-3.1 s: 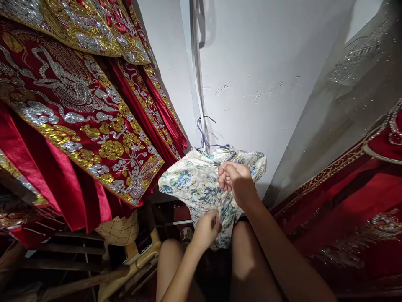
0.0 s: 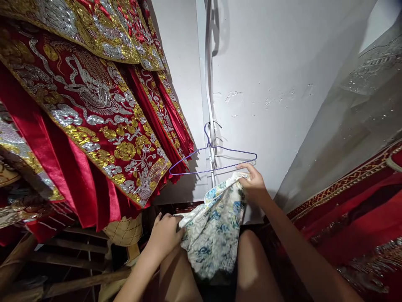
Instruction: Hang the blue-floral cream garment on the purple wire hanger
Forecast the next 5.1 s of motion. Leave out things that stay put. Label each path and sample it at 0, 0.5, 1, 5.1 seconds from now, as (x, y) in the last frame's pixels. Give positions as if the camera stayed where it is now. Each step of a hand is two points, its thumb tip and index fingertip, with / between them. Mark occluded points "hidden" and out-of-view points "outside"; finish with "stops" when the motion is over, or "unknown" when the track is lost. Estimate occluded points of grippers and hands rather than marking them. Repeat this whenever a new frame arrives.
blue-floral cream garment: (215, 228) (214, 206) stops
purple wire hanger: (211, 156) (219, 158) (222, 160) (217, 158)
left hand: (183, 229)/(185, 223) (176, 197)/(180, 191) (172, 197)/(173, 203) (217, 237)/(213, 223)
right hand: (239, 178)/(235, 170) (242, 176)/(246, 181) (240, 179)/(245, 184) (227, 227)/(234, 248)

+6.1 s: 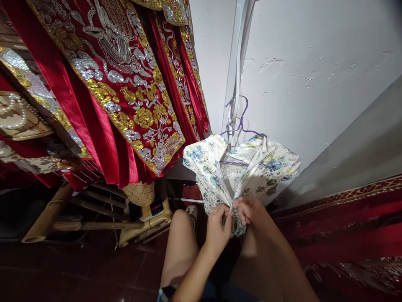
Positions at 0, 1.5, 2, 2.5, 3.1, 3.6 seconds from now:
blue-floral cream garment: (236, 176) (231, 176) (236, 199) (245, 224) (215, 198) (223, 189)
purple wire hanger: (241, 138) (241, 138) (241, 138) (241, 138) (241, 138) (250, 142)
left hand: (231, 212)/(232, 219) (191, 168)/(192, 168) (259, 197)/(259, 207) (236, 198)/(236, 207) (182, 180)/(178, 190) (198, 151)/(203, 153)
right hand: (233, 199)/(235, 207) (234, 191)/(235, 199) (253, 181)/(240, 195) (243, 219)/(239, 215) (241, 159)/(238, 162) (250, 176)/(247, 177)

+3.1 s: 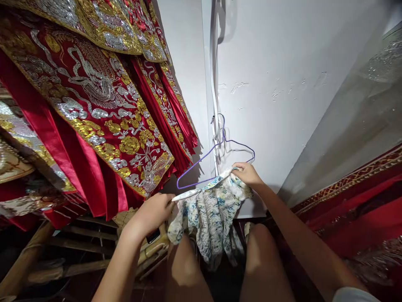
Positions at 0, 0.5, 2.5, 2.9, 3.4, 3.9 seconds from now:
blue-floral cream garment: (210, 214) (217, 203) (197, 230) (207, 212) (214, 200) (213, 199)
purple wire hanger: (220, 153) (232, 157) hidden hidden (216, 151) (216, 151)
left hand: (176, 200)/(172, 212) (188, 170)/(193, 170) unknown
right hand: (231, 170)/(229, 173) (241, 186)/(238, 188) (278, 254)/(240, 223) (264, 240)/(238, 229) (234, 220)/(236, 222) (233, 223)/(239, 235)

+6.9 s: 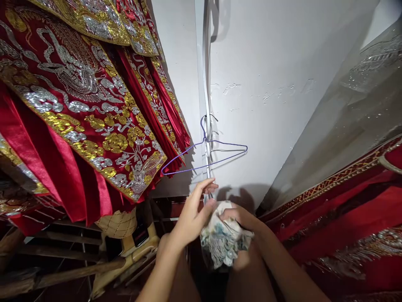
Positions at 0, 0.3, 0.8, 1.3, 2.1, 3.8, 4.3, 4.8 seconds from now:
blue-floral cream garment: (225, 236) (224, 238) (201, 213) (211, 207) (205, 216) (200, 228) (179, 243) (208, 195)
purple wire hanger: (205, 150) (205, 150) (205, 150) (216, 158) (217, 158) (177, 196) (193, 195) (219, 142)
left hand: (215, 200)/(215, 180) (213, 226)/(203, 237) (171, 204)/(171, 203) (174, 190)/(176, 184) (185, 158)/(191, 154) (173, 160)/(181, 174) (216, 176)/(219, 174) unknown
right hand: (217, 213)/(216, 216) (226, 221)/(225, 223) (221, 172)/(214, 170) (236, 182)/(229, 179) (239, 191)/(232, 174) (223, 249)/(204, 215) (236, 215)/(232, 186) (239, 177)/(248, 150)

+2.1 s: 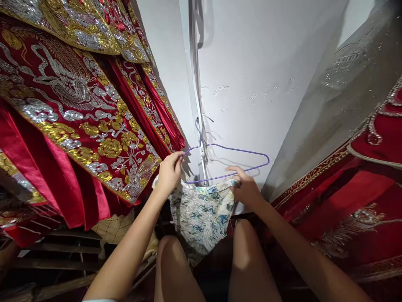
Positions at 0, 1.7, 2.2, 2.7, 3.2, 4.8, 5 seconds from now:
blue-floral cream garment: (202, 213) (197, 224) (178, 240) (204, 193) (206, 188) (202, 195) (199, 195)
purple wire hanger: (210, 157) (174, 195) (188, 192) (211, 141) (211, 140) (206, 150) (206, 150)
left hand: (181, 159)/(186, 155) (169, 162)/(177, 174) (210, 174)/(213, 171) unknown
right hand: (233, 187)/(226, 171) (218, 239)/(200, 210) (232, 210)/(227, 182) (232, 173)/(239, 148) (232, 172)/(240, 147) (223, 212)/(231, 225) (217, 215)/(222, 229)

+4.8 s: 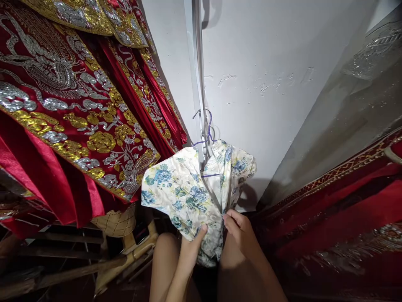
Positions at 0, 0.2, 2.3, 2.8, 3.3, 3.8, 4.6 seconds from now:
blue-floral cream garment: (201, 195) (198, 195) (218, 193) (211, 226) (216, 223) (198, 209) (209, 210)
purple wire hanger: (209, 148) (209, 148) (209, 148) (209, 148) (209, 148) (209, 148) (218, 152)
left hand: (201, 223)/(195, 215) (189, 224)/(178, 217) unknown
right hand: (222, 214)/(231, 228) (216, 217)/(221, 233) (218, 216)/(225, 229) (223, 192)/(214, 207) (224, 192)/(222, 188) (226, 174)/(223, 173) (236, 189)/(230, 184)

